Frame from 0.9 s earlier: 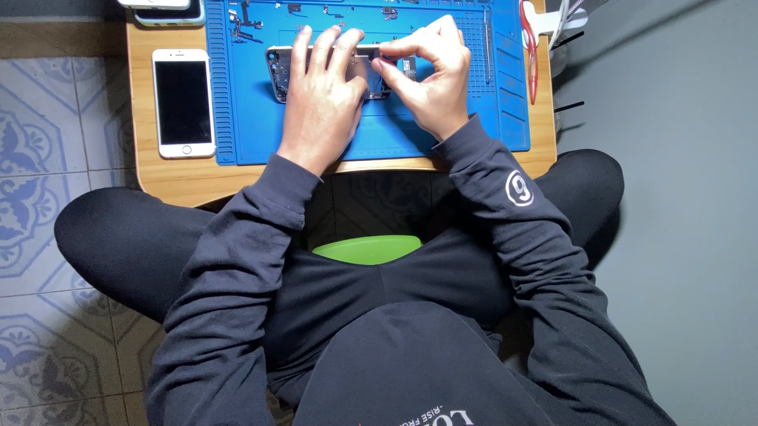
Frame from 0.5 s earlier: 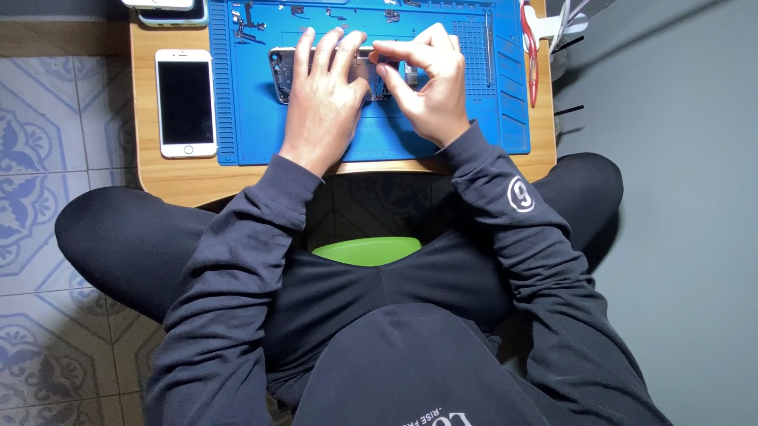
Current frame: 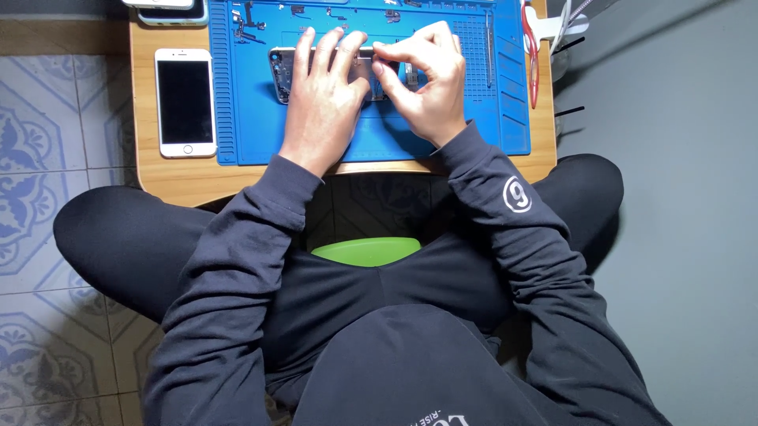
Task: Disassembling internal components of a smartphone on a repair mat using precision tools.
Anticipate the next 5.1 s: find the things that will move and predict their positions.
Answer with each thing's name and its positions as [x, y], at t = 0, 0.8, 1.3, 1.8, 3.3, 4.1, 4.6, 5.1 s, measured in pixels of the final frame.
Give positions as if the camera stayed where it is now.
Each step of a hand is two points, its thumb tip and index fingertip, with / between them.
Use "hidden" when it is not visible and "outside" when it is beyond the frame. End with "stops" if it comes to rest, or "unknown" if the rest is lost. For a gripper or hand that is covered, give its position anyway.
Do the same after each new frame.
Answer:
left hand: [360, 78]/[360, 82] [361, 78]/[357, 88] [361, 76]/[360, 78] [365, 82]/[363, 93] [349, 89]/[359, 73] [350, 86]/[357, 74] [357, 86]/[353, 96] [359, 88]/[352, 98]
right hand: [375, 61]/[377, 50] [378, 56]/[387, 52] [378, 60]/[382, 57] [380, 58]/[383, 48] [379, 104]/[384, 98] [381, 109]/[381, 99] [380, 106]/[380, 98] [378, 106]/[372, 96]

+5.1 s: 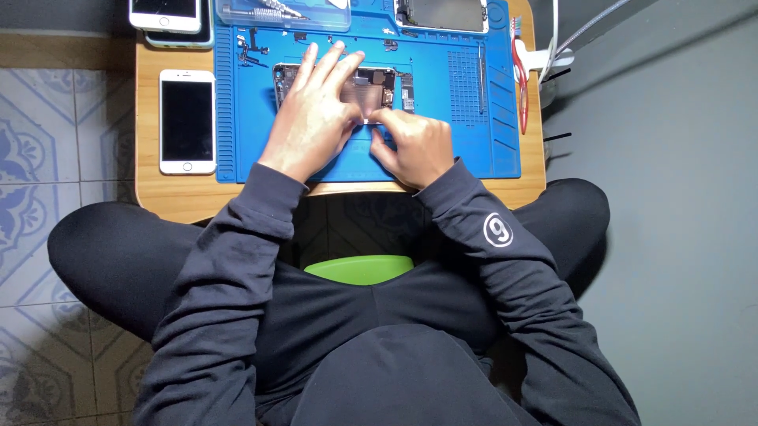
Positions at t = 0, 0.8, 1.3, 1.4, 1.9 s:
opened smartphone chassis: [334, 95] [334, 93] [343, 111] stops
tiny purple phone part: hidden hidden [371, 139] [384, 133] [415, 60]
left hand: [357, 114]/[350, 122] [351, 119]/[358, 103] [367, 139]/[361, 133] [367, 139]/[363, 135] [362, 137]/[369, 139]
right hand: [375, 131]/[370, 121] [376, 132]/[372, 124] [379, 139]/[382, 137] [386, 135]/[385, 129] [398, 61]/[393, 56]

